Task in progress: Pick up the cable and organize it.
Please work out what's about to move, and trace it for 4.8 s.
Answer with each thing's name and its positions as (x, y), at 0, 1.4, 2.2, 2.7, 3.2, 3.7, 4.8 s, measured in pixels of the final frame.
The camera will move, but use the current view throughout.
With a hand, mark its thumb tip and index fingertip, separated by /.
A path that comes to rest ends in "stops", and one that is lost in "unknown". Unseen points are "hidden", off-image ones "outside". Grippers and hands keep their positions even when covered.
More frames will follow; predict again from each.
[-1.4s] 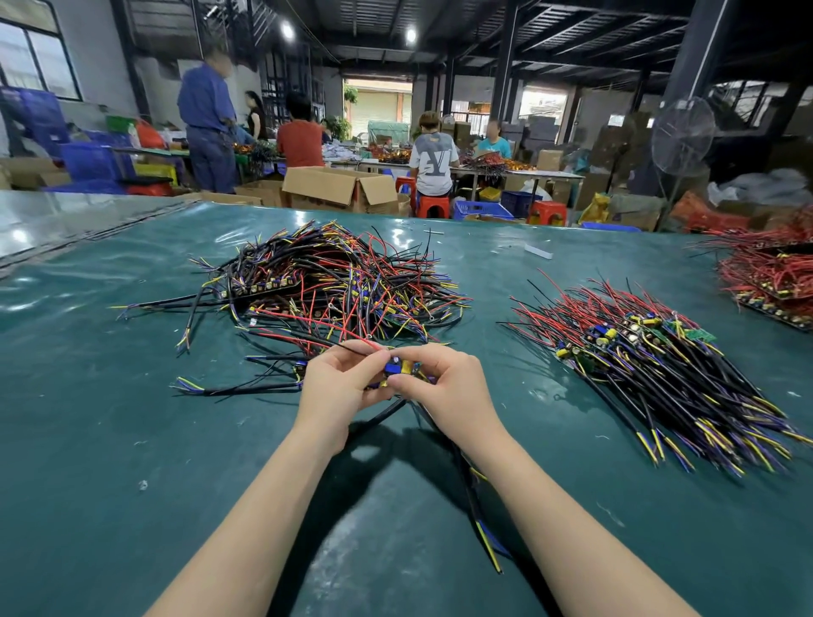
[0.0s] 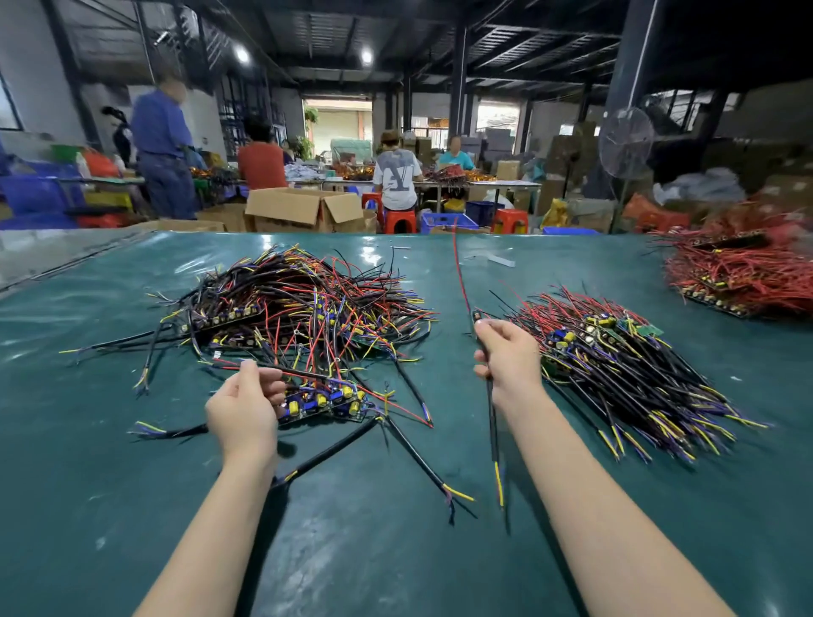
black cable with small circuit board and red lead: hidden hidden hidden hidden (400, 386) (421, 367) (355, 392)
strip of wired blue and yellow circuit boards: (324, 401) (323, 403) (332, 379) (332, 404) (356, 395) (351, 396) (305, 413)
left hand: (244, 360)/(278, 373) (360, 430)/(364, 430) (319, 390)/(317, 412) (323, 413)/(305, 380) (361, 401)/(356, 384) (370, 404)/(365, 369) (355, 375)/(343, 392)
right hand: (476, 321)/(476, 325) (373, 421)/(384, 427) (389, 376)/(399, 393) (409, 406)/(413, 408) (396, 379)/(397, 382) (412, 362)/(403, 365) (369, 394)/(347, 382)

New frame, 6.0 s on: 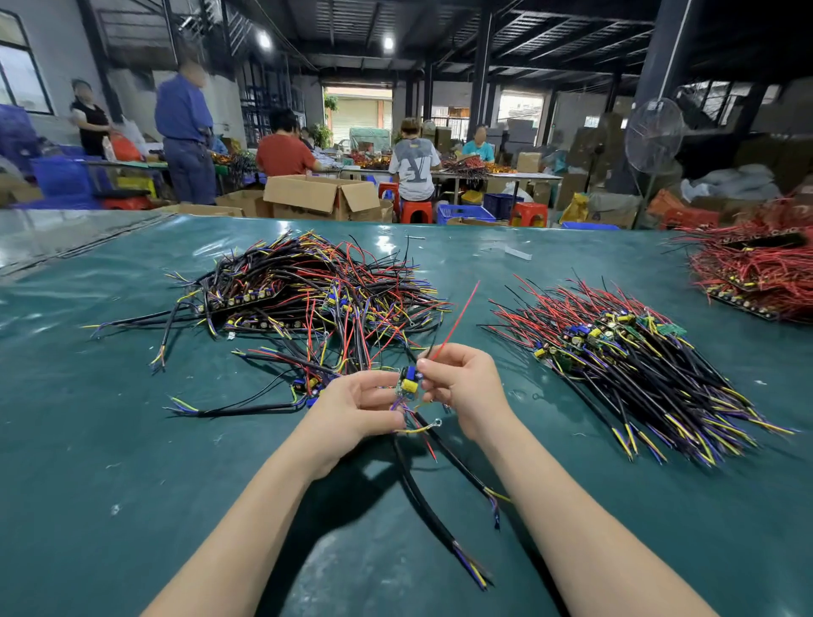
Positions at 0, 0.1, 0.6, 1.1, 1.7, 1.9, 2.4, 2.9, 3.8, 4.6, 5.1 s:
black cable with small circuit board and red lead: (408, 385) (402, 386) (391, 389) (399, 394) (420, 433) (437, 431) (405, 426) (395, 409) (401, 436) (401, 393) (420, 424)
left hand: (402, 427)/(412, 387) (387, 427)/(408, 390) (405, 364)/(410, 373) (406, 375)/(404, 386) (433, 413)/(426, 418) (451, 415)/(446, 420) (418, 404)/(423, 410) (406, 387)/(422, 393) (428, 416)/(430, 428) (412, 390)/(417, 376) (439, 440)/(448, 428)
right hand: (413, 367)/(417, 365) (411, 369)/(415, 367) (410, 368)/(413, 363) (407, 372)/(407, 367) (479, 332)/(480, 328) (491, 320)/(491, 321) (486, 325)/(483, 329) (443, 339)/(436, 352) (473, 327)/(473, 334) (405, 370)/(401, 372) (451, 344)/(458, 347)

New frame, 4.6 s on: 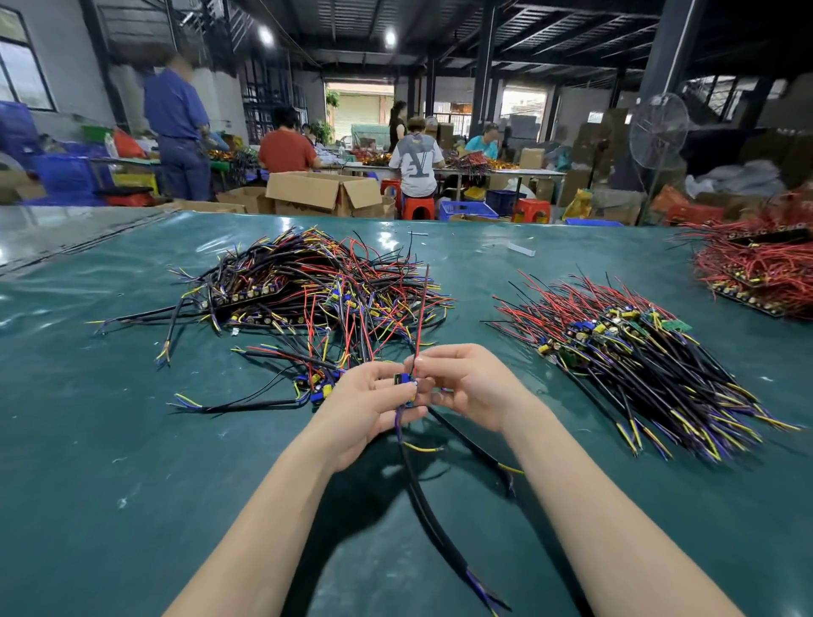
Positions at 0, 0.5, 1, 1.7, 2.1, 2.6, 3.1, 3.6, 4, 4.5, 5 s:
black cable with small circuit board and red lead: (405, 388) (424, 419) (365, 351) (349, 341) (349, 343) (354, 364) (377, 339) (372, 345) (373, 332) (403, 341) (404, 337)
left hand: (417, 385)/(421, 372) (444, 435)/(453, 423) (372, 350)/(379, 334) (351, 328)/(354, 324) (351, 327)/(356, 320) (366, 336)/(376, 350) (382, 357)/(383, 358) (379, 349)/(382, 357) (379, 334)/(392, 344) (388, 363)/(407, 361) (378, 351)/(390, 370)
right hand: (409, 366)/(406, 367) (455, 339)/(463, 342) (442, 332)/(449, 361) (383, 364)/(379, 388) (377, 364)/(380, 379) (378, 378)/(382, 385) (392, 371)/(394, 378) (379, 384)/(379, 395) (366, 372)/(367, 383) (397, 344)/(400, 352) (396, 352)/(393, 330)

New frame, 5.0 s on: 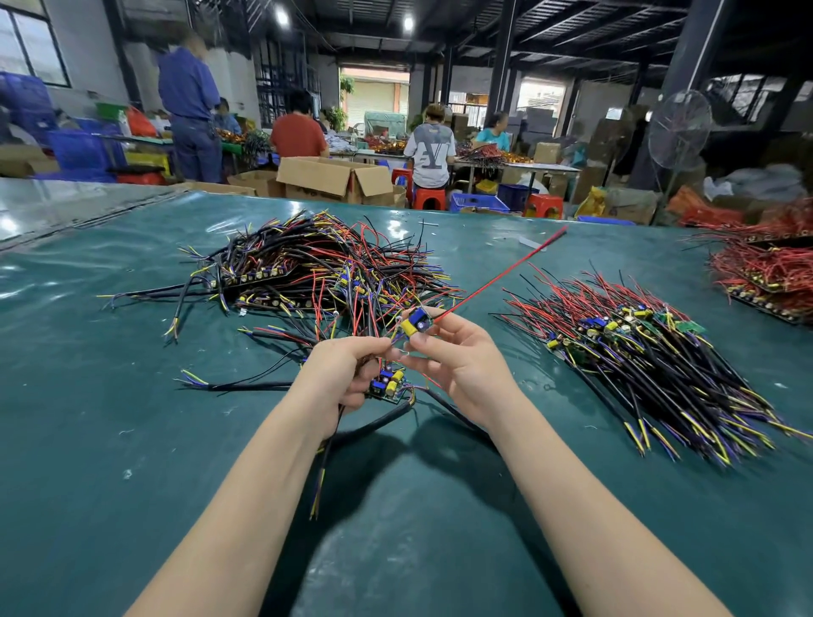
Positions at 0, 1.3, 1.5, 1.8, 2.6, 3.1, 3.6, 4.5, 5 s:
black cable with small circuit board and red lead: (413, 324) (420, 335) (416, 336) (418, 344) (440, 336) (433, 334) (429, 334) (467, 320) (500, 326)
left hand: (386, 338)/(398, 356) (409, 348)/(410, 358) (407, 346)/(411, 355) (401, 367)/(412, 378) (420, 365)/(430, 382) (401, 354)/(410, 377) (401, 353)/(409, 372) (399, 367)/(413, 378) (402, 387)/(400, 403)
right hand: (404, 339)/(402, 317) (408, 332)/(418, 318) (409, 327)/(418, 317) (402, 351)/(409, 327) (427, 335)/(437, 317) (417, 340)/(425, 322) (415, 338)/(417, 317) (453, 316)/(460, 305) (492, 323)/(500, 314)

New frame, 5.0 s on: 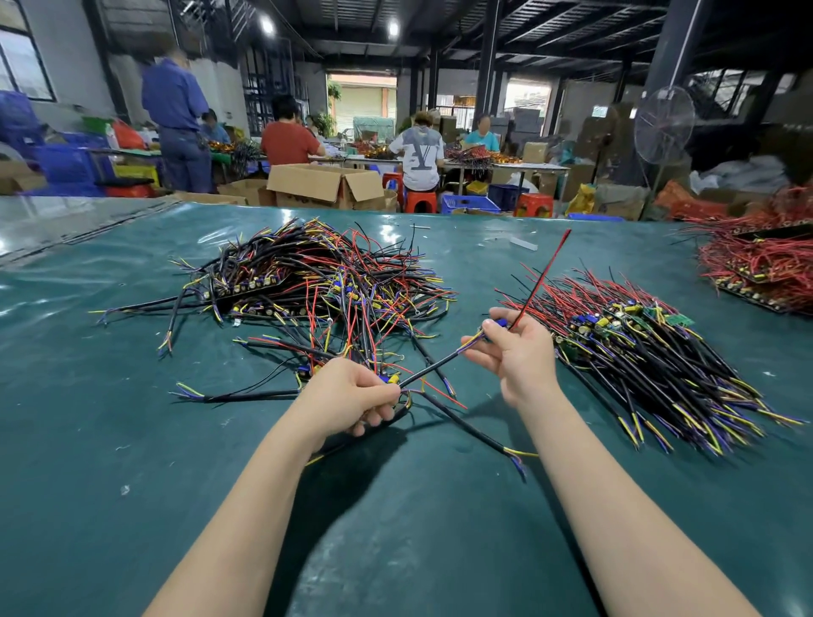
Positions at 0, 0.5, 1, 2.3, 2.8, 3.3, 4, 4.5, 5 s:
black cable with small circuit board and red lead: (493, 327) (514, 341) (515, 339) (506, 321) (469, 317) (499, 309) (529, 312) (533, 332) (534, 309)
left hand: (399, 391)/(397, 407) (410, 378)/(408, 407) (418, 379)/(424, 391) (370, 411)/(364, 419) (412, 355)/(424, 385) (404, 380)/(412, 401) (401, 362)/(412, 378) (408, 387)/(411, 426) (416, 401)/(424, 425)
right hand: (485, 324)/(493, 315) (509, 334)/(514, 331) (508, 335)/(513, 331) (491, 315)/(499, 307) (452, 313)/(458, 301) (486, 300)/(496, 284) (526, 302)/(541, 293) (528, 318)/(540, 319) (527, 299)/(533, 300)

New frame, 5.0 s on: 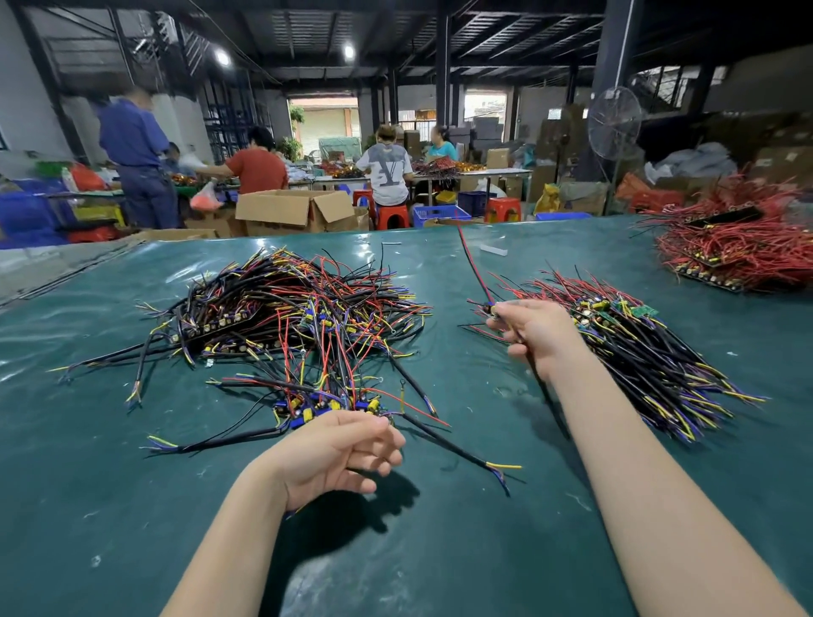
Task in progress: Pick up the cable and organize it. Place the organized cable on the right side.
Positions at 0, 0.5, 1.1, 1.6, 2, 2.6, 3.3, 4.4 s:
black cable with small circuit board and red lead: (502, 318) (435, 335) (357, 385) (368, 399) (542, 271) (556, 305) hidden hidden
strip of wired blue and yellow circuit boards: (318, 408) (318, 408) (318, 408) (318, 408) (318, 408) (340, 399) (337, 393) (337, 377)
left hand: (394, 425)/(403, 449) (375, 365)/(382, 368) (337, 363)/(341, 371) (217, 377)/(223, 369) (283, 355)/(306, 358) (384, 434)/(394, 430) (351, 407)/(360, 389) (361, 379)/(359, 364)
right hand: (495, 309)/(500, 310) (422, 344)/(421, 331) (360, 392)/(355, 379) (381, 403)/(378, 389) (537, 257)/(541, 271) (527, 286)/(526, 287) (427, 384)/(423, 384) (366, 378)/(368, 376)

